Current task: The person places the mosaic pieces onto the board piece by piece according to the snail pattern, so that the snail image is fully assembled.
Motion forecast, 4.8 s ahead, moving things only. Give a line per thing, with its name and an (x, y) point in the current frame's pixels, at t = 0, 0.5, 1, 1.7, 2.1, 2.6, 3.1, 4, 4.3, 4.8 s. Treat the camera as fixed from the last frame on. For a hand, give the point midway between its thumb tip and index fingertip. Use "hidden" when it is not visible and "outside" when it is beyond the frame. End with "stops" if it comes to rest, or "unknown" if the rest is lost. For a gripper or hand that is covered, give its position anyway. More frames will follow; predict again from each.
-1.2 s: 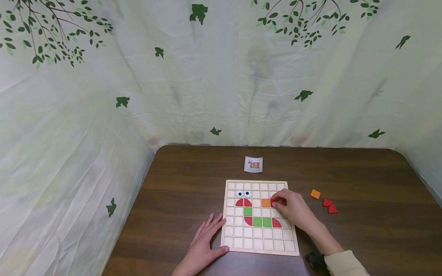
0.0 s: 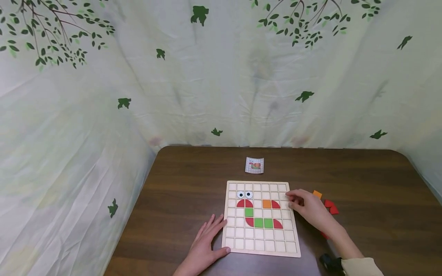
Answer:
orange square mosaic piece: (317, 195) (317, 195) (317, 195) (316, 195) (316, 194) (312, 194) (299, 198) (267, 210) stops
right hand: (281, 200) (299, 196) (307, 194) (306, 195) (306, 195) (301, 196) (290, 200) (261, 211) stops

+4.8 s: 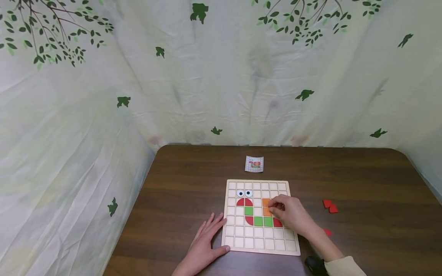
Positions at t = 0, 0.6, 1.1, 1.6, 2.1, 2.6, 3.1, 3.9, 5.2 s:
red quarter-circle mosaic piece: (327, 203) (327, 203) (327, 203) (327, 202) (324, 202) (314, 203) (301, 204) (277, 211) (276, 211)
right hand: (262, 210) (292, 204) (314, 202) (316, 203) (312, 204) (302, 204) (288, 206) (271, 210) (269, 208)

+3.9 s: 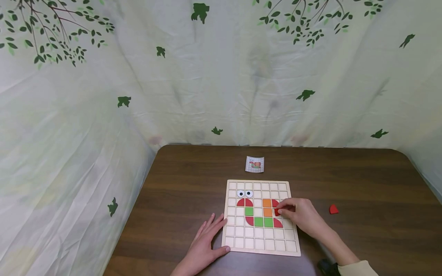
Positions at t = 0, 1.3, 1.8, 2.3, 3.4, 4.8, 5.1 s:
red quarter-circle mosaic piece: (334, 209) (334, 209) (334, 209) (334, 209) (330, 210) (317, 218) (308, 217)
right hand: (271, 211) (269, 208) (269, 211) (283, 208) (317, 212) (304, 215) (297, 211)

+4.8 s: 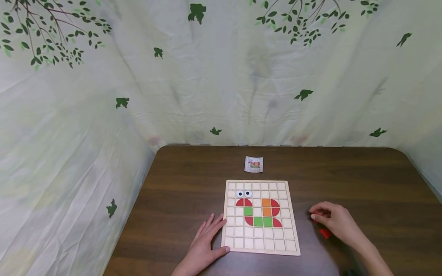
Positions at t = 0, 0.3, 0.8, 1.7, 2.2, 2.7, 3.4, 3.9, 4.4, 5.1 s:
red quarter-circle mosaic piece: (316, 217) (307, 216) (290, 209) (259, 202) stops
right hand: (303, 214) (296, 211) (280, 204) (252, 200) (250, 201) (251, 203) (265, 210) (288, 219) (307, 227) (309, 232)

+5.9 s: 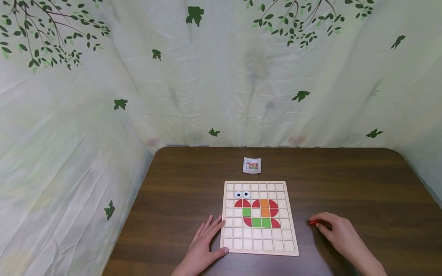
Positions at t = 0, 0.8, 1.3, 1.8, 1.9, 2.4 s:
red quarter-circle mosaic piece: (314, 222) (275, 212) (260, 212) (254, 212) (255, 211) hidden
right hand: (305, 223) (268, 214) (253, 213) (247, 212) (247, 212) unknown

